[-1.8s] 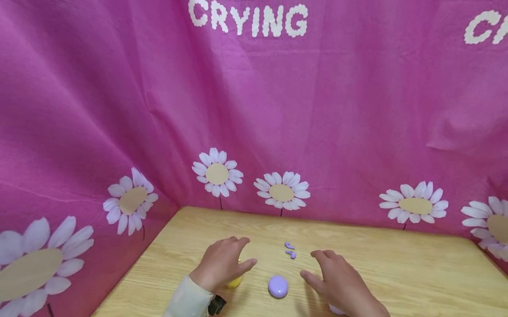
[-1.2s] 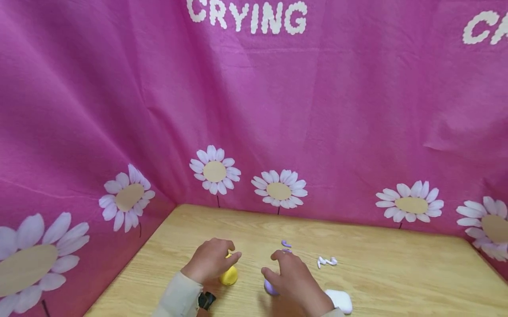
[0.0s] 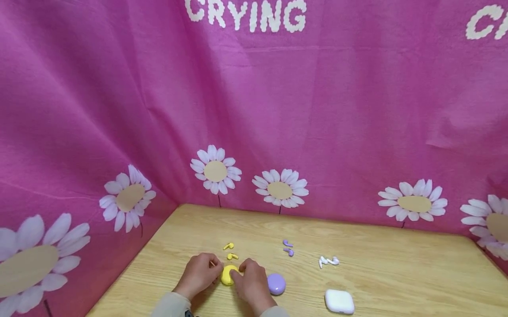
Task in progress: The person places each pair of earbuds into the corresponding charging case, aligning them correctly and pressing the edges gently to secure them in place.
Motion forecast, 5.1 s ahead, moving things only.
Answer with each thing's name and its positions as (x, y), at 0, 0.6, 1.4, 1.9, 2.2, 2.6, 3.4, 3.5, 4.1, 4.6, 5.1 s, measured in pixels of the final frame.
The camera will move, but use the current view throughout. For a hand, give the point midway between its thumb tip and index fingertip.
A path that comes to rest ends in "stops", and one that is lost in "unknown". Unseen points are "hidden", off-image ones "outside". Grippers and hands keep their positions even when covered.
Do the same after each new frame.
yellow earbud charging case: (229, 275) (230, 274) (227, 268) (228, 266) stops
right hand: (239, 265) (238, 266) (235, 260) (235, 260) (236, 259) (235, 261) (232, 257) stops

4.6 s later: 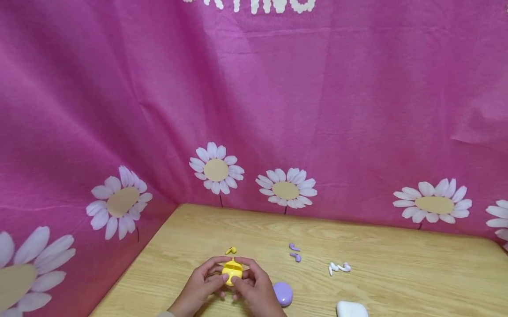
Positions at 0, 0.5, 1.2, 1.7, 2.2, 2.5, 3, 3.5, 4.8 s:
yellow earbud charging case: (232, 274) (232, 274) (231, 272) (229, 270) (226, 266) stops
yellow earbud: (237, 262) (237, 262) (237, 262) (237, 262) (237, 262) (237, 262) (237, 262) (236, 265) (236, 275)
left hand: (234, 261) (234, 262) (233, 262) (231, 259) (228, 255) stops

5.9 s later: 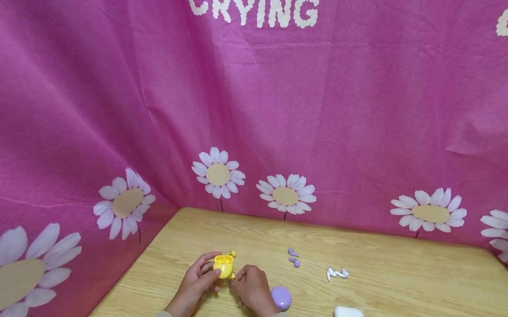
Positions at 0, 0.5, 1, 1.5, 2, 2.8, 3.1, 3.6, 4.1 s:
yellow earbud: (233, 276) (235, 272) (241, 269) (241, 268) (241, 268) (242, 262) stops
right hand: (237, 277) (237, 272) (240, 266) (241, 263) (242, 260) stops

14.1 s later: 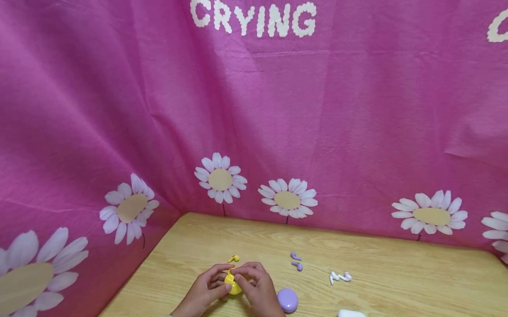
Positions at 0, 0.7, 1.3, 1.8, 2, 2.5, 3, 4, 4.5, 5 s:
yellow earbud charging case: (233, 284) (231, 282) (232, 279) (231, 275) (230, 274) (227, 269) (223, 264) stops
yellow earbud: (230, 277) (229, 277) (228, 273) (226, 271) (225, 270) (223, 265) (218, 261) stops
yellow earbud: (234, 258) (234, 258) (234, 258) (234, 258) (234, 258) (234, 258) (234, 258) (243, 259) (244, 265) (245, 263)
left hand: (237, 269) (236, 269) (235, 267) (232, 264) (233, 264) (229, 261) (224, 256) stops
right hand: (238, 268) (236, 268) (236, 267) (240, 265) (242, 264) (248, 261) (239, 254) (244, 259) stops

